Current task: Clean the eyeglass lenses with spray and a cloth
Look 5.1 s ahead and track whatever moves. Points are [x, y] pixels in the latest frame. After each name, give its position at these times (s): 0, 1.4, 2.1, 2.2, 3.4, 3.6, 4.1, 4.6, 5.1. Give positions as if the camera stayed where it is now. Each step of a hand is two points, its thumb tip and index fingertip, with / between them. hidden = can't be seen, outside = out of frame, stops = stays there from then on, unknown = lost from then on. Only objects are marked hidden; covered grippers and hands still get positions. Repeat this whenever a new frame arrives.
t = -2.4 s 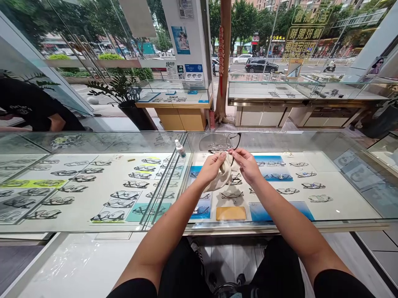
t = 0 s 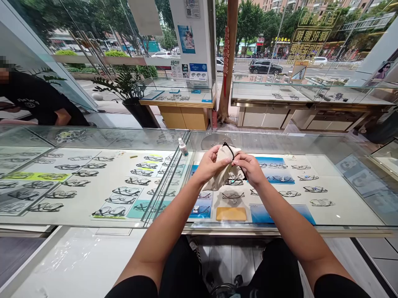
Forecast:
black-framed eyeglasses: [233, 161] [229, 162] [229, 162] [228, 163] [244, 148] [244, 147] [244, 144] [246, 131] [236, 108]
beige cleaning cloth: [221, 168] [220, 170] [220, 171] [217, 172] [194, 176] [194, 176] [197, 171] stops
left hand: [233, 159]/[228, 151] [230, 153]/[224, 156] [228, 150]/[223, 157] [221, 147]/[219, 157] [199, 166]/[206, 163] [200, 159]/[203, 159] [236, 153]/[236, 121] [235, 144]/[225, 116] [227, 121]/[212, 99]
right hand: [232, 161]/[233, 165] [228, 165]/[229, 168] [228, 165]/[228, 168] [228, 165]/[228, 168] [248, 148]/[248, 152] [248, 148]/[249, 152] [246, 142]/[248, 147] [259, 123]/[250, 132] [251, 125]/[261, 98]

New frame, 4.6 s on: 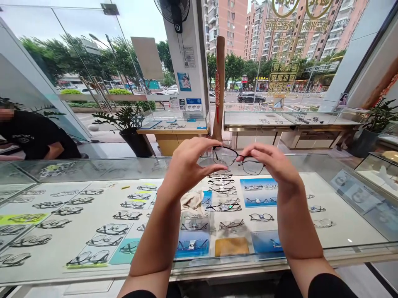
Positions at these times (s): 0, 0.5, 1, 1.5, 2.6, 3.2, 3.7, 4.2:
black-framed eyeglasses: [239, 159] [229, 142] [233, 142] [232, 139] [232, 140] [231, 140] [232, 140] [226, 140]
left hand: [231, 171]/[221, 148] [223, 152]/[210, 136] [226, 152]/[213, 135] [224, 146]/[208, 132] [226, 148]/[208, 135] [227, 148]/[208, 136] [228, 149]/[209, 136] [217, 148]/[201, 136]
right hand: [248, 153]/[243, 159] [243, 153]/[248, 133] [245, 153]/[251, 135] [247, 150]/[251, 132] [249, 147]/[251, 128] [248, 148]/[249, 131] stops

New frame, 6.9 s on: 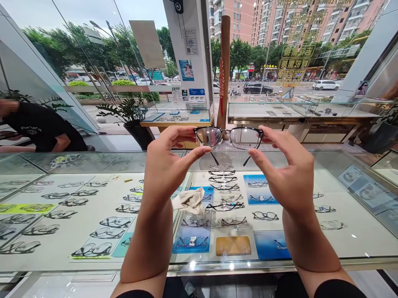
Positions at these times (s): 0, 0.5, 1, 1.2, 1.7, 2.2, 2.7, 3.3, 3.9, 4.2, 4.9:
black-framed eyeglasses: [227, 137] [229, 138] [230, 138] [230, 138] [228, 137] [227, 129] [226, 128] [227, 131] [233, 134] stops
left hand: [215, 145]/[198, 133] [219, 147]/[197, 133] [220, 148]/[197, 132] [220, 147]/[198, 132] [216, 148]/[196, 131] [215, 144]/[195, 118] [218, 141]/[189, 115] [220, 142]/[186, 116] [226, 146]/[198, 119] [226, 145]/[201, 119] [227, 146]/[203, 115]
right hand: [252, 150]/[255, 126] [254, 149]/[254, 126] [254, 149]/[254, 126] [255, 149]/[253, 127] [256, 150]/[256, 125] [253, 146]/[259, 119] [250, 143]/[258, 114] [268, 136]/[264, 122] [274, 132]/[266, 129] [274, 131]/[267, 130] [272, 129]/[266, 131]

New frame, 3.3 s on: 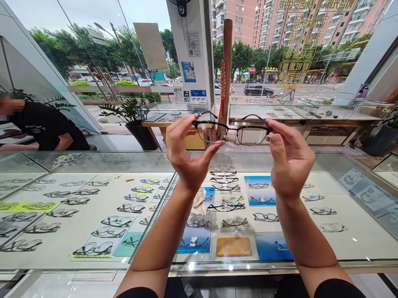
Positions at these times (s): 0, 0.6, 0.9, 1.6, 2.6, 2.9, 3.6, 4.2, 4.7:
black-framed eyeglasses: [231, 132] [237, 135] [238, 135] [239, 134] [240, 149] [239, 154] [241, 144] [231, 140] [232, 154]
left hand: [224, 143]/[192, 116] [230, 146]/[203, 119] [230, 145]/[206, 119] [231, 146]/[208, 116] [236, 161]/[227, 125] [237, 166]/[234, 129] [233, 151]/[227, 133] [239, 147]/[231, 150] [226, 156]/[226, 158]
right hand: [271, 137]/[267, 123] [277, 133]/[270, 130] [277, 132]/[271, 131] [275, 130]/[269, 132] [250, 145]/[248, 147] [243, 155]/[242, 159] [245, 147]/[245, 151] [233, 152]/[228, 149] [257, 147]/[274, 167]

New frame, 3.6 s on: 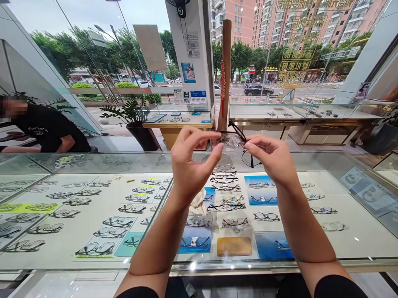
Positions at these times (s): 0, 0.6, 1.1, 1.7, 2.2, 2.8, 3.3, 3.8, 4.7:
black-framed eyeglasses: [239, 144] [230, 140] [231, 154] [224, 187] [224, 189] [225, 185] [225, 182] [229, 175] [234, 178]
left hand: [231, 151]/[225, 133] [237, 147]/[230, 150] [225, 156]/[225, 157] [227, 190]/[227, 192] [225, 193]/[227, 194] [228, 187]/[227, 187] [228, 184]/[228, 186] [229, 176]/[227, 179] [236, 180]/[232, 179]
right hand: [243, 147]/[243, 151] [232, 151]/[227, 148] [256, 147]/[272, 167] [261, 160]/[270, 171] [261, 161]/[269, 172] [265, 157]/[270, 171] [258, 170]/[263, 169] [253, 179]/[255, 171] [239, 181]/[249, 175]

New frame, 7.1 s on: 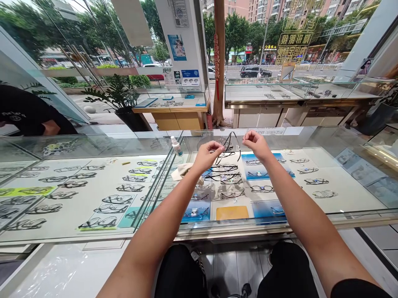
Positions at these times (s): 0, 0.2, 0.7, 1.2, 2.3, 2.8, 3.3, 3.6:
black-framed eyeglasses: [229, 147] [226, 145] [222, 144] [221, 144] [226, 146] [225, 146] [220, 150] [219, 150]
left hand: [227, 148]/[222, 151] [223, 144]/[219, 147] [221, 141]/[216, 144] [221, 144]/[219, 147] [227, 146]/[223, 150] [223, 143]/[219, 147] [211, 136]/[207, 140] [209, 134]/[206, 139]
right hand: [241, 142]/[247, 140] [238, 143]/[245, 141] [229, 151]/[229, 151] [237, 144]/[236, 134] [229, 150]/[225, 145] [231, 148]/[228, 144] [228, 150]/[232, 149] [227, 151]/[234, 152]

